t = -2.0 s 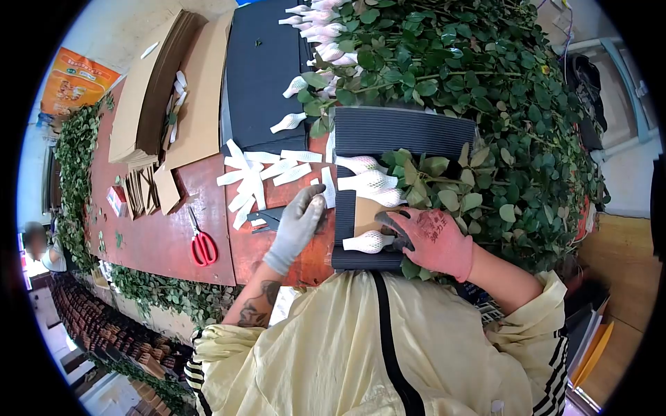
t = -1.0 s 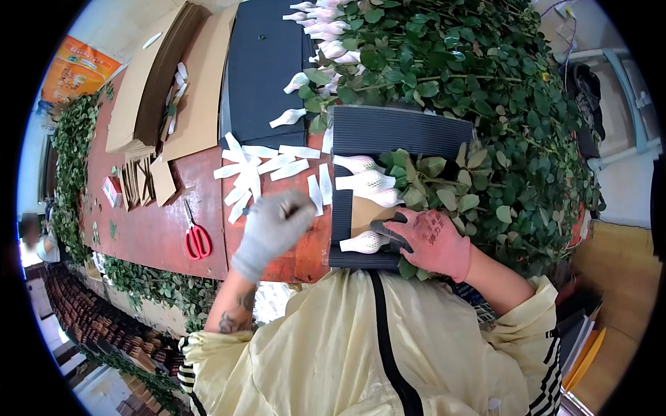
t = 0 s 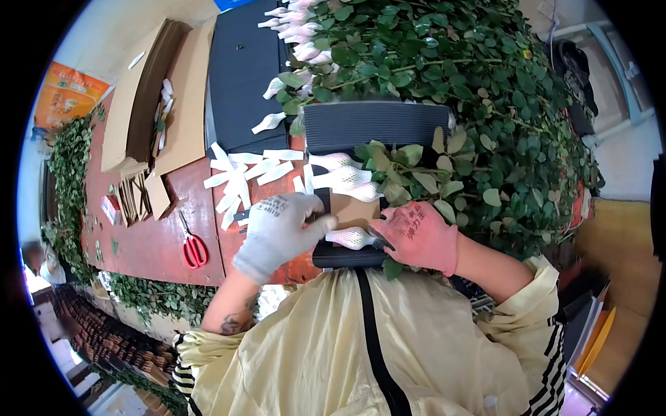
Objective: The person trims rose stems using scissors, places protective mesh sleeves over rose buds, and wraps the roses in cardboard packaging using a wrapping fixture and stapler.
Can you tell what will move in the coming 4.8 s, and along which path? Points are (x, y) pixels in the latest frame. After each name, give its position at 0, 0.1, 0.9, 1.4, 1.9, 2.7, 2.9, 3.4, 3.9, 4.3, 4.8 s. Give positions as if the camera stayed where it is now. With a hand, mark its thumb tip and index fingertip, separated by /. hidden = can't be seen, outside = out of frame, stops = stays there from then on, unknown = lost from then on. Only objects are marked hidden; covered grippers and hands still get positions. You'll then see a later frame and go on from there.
pink long-stemmed rose: (366, 191) (366, 191) (366, 191) (366, 217) (350, 217) (344, 219) (345, 219) (348, 220) stops
pink long-stemmed rose: (351, 178) (351, 178) (351, 178) (351, 178) (351, 178) (351, 178) (351, 178) (350, 196) (346, 195) (348, 196) hidden
white mesh bud sleeve: (361, 191) (361, 191) (361, 191) (361, 218) (339, 219) hidden hidden hidden hidden hidden hidden
white mesh bud sleeve: (343, 179) (343, 179) (343, 179) (343, 179) (343, 179) (343, 179) (343, 179) (343, 195) (342, 195) (254, 165) hidden
left hand: (336, 229)/(318, 222) (340, 242)/(325, 229) (301, 246)/(309, 222) (345, 264)/(351, 242) (337, 251)/(338, 229) (302, 229)/(306, 201) (351, 246)/(357, 217) (355, 254)/(355, 223) (322, 202)/(319, 192) (254, 190)/(243, 174) (358, 245)/(358, 211)
right hand: (389, 246)/(376, 222) (389, 243)/(377, 221) (389, 246)/(379, 225) (393, 232)/(386, 202) (381, 228)/(368, 207) (383, 235)/(366, 211) (390, 234)/(383, 220) (389, 206)/(371, 185) (385, 212)/(368, 186) (385, 204)/(374, 189) (374, 190)/(367, 162)

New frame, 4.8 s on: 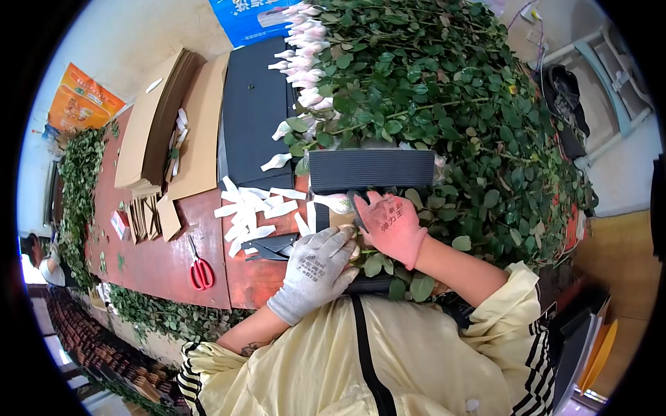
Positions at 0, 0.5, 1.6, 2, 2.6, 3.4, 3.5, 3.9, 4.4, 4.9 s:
pink long-stemmed rose: hidden (283, 130) (283, 130) (282, 130) (243, 143) (330, 151) (383, 177) (436, 178) hidden hidden
rose with white netted bud: (278, 161) (278, 161) (278, 161) (278, 161) (278, 161) (278, 161) (278, 161) (278, 161) (278, 161) (239, 141)
white mesh bud sleeve: (335, 203) (342, 215) hidden hidden hidden hidden hidden hidden hidden hidden
white mesh bud sleeve: hidden (282, 131) (282, 131) (280, 131) (236, 146) (185, 174) (216, 163) hidden hidden hidden
left hand: (352, 272)/(352, 243) (351, 270)/(352, 244) (336, 228)/(335, 203) (352, 236)/(350, 214) (239, 142)/(235, 120) (139, 171)/(177, 139) (195, 158)/(217, 153) (257, 170)/(238, 139) (358, 256)/(354, 210) (348, 159)/(348, 122)
right hand: (367, 225)/(362, 200) (380, 222)/(368, 205) (377, 222)/(367, 207) (351, 135)/(345, 123) (387, 86)/(375, 77) (376, 149)/(366, 116) (401, 165)/(392, 131) (419, 167)/(430, 131) unknown

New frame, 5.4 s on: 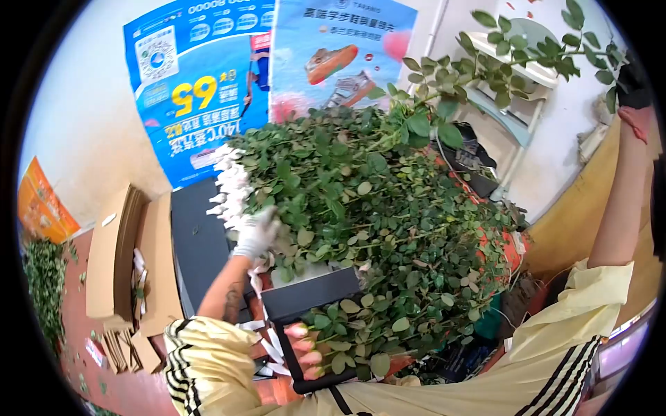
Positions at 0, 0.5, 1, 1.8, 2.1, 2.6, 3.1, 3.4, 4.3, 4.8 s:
pink long-stemmed rose: (633, 157) (636, 207) (541, 129) (291, 321) hidden hidden hidden hidden (290, 321) (289, 320)
rose with white netted bud: (161, 264) (137, 254) hidden hidden hidden hidden hidden hidden hidden hidden
left hand: (274, 223)/(270, 204) (167, 232)/(167, 221) (273, 207)/(258, 183) (325, 364)/(304, 338) (322, 356)/(302, 322) unknown

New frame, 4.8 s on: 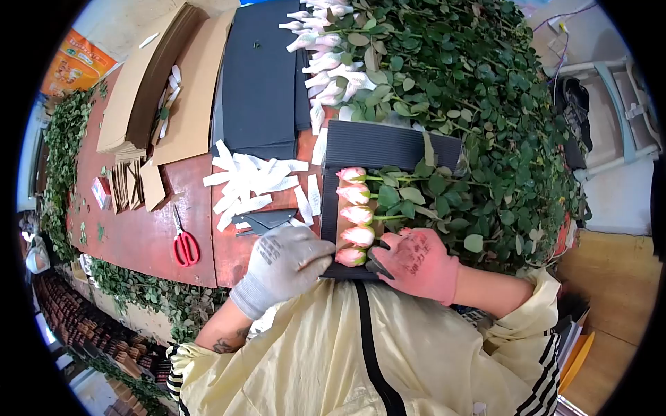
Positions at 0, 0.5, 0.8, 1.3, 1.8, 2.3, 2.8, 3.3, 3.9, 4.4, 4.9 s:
small brown cardboard divider: (152, 184) (152, 184) (152, 184) (152, 184) (152, 184) (152, 184) (152, 184) (152, 184) (144, 183) (327, 253) (372, 224)
left hand: (328, 257)/(332, 244) (352, 280)/(357, 258) (352, 275)/(356, 259) (350, 265)/(351, 233) (355, 253)/(356, 217) (349, 234)/(351, 203) (332, 254)/(332, 250) (273, 186)/(272, 168) (162, 189)/(140, 195) (243, 264)/(310, 250) (367, 257)/(376, 218)
right hand: (385, 268)/(383, 249) (388, 255)/(385, 231) (383, 246)/(378, 229) (388, 234)/(384, 211) (385, 235)/(377, 209) (386, 214)/(373, 187) (385, 208)/(377, 184) (408, 237)/(411, 199) (425, 285)/(447, 244) (384, 273)/(365, 247) (398, 220)/(402, 214)

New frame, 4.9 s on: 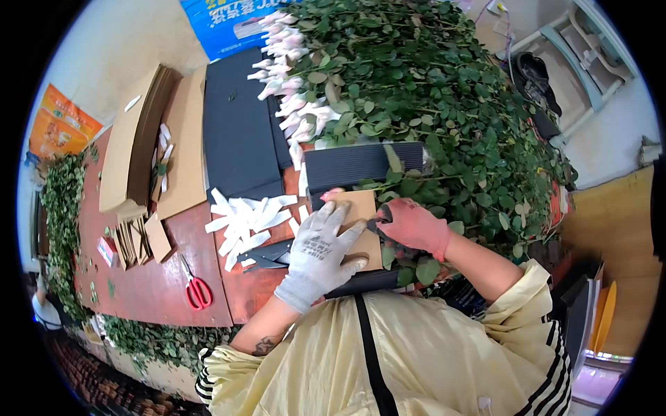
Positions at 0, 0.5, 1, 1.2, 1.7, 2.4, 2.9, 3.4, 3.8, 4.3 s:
black plier stapler: (268, 256) (268, 256) hidden hidden hidden hidden hidden (283, 250) (247, 243) (247, 248)
black corrugated wrapper with clear film: (361, 173) (356, 210) (377, 214) (375, 216) (377, 233) (361, 229) (363, 240) (358, 233) (361, 230) (363, 230)
small brown cardboard divider: (356, 229) (376, 251) (382, 255) (380, 258) hidden hidden hidden hidden hidden hidden
left hand: (359, 260)/(359, 224) (363, 261)/(358, 229) (365, 265)/(379, 220) (362, 259)/(377, 222) (362, 235)/(352, 221) (349, 232)/(339, 219) (350, 222)/(343, 211) (280, 267)/(288, 240) (259, 270)/(233, 244) (245, 270)/(230, 243)
right hand: (380, 224)/(384, 218) (388, 229)/(383, 213) (405, 313)/(401, 291) (419, 289)/(397, 280) (462, 256)/(444, 255) (374, 228)/(374, 204) (354, 232)/(367, 215) (344, 227)/(353, 210) (345, 235)/(351, 208) (349, 227)/(349, 196)

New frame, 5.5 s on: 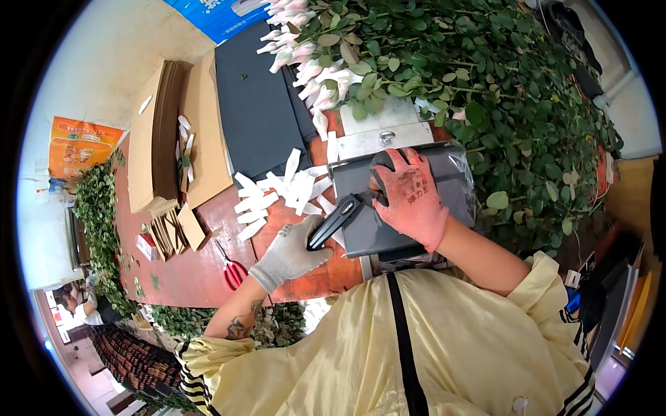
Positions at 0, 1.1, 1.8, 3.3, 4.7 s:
black plier stapler: (333, 222) (258, 202) (290, 166) (285, 261) (278, 252)
black corrugated wrapper with clear film: (401, 203) (377, 207) (382, 205) (384, 203) (374, 206)
left hand: (329, 252)/(323, 234) (268, 209)/(248, 183) (296, 167)/(280, 153) (287, 275)/(281, 242) (281, 261)/(275, 239)
right hand: (376, 201)/(377, 167) (401, 219)/(390, 183) (399, 208)/(395, 175) (411, 201)/(400, 171) (389, 207)/(400, 174)

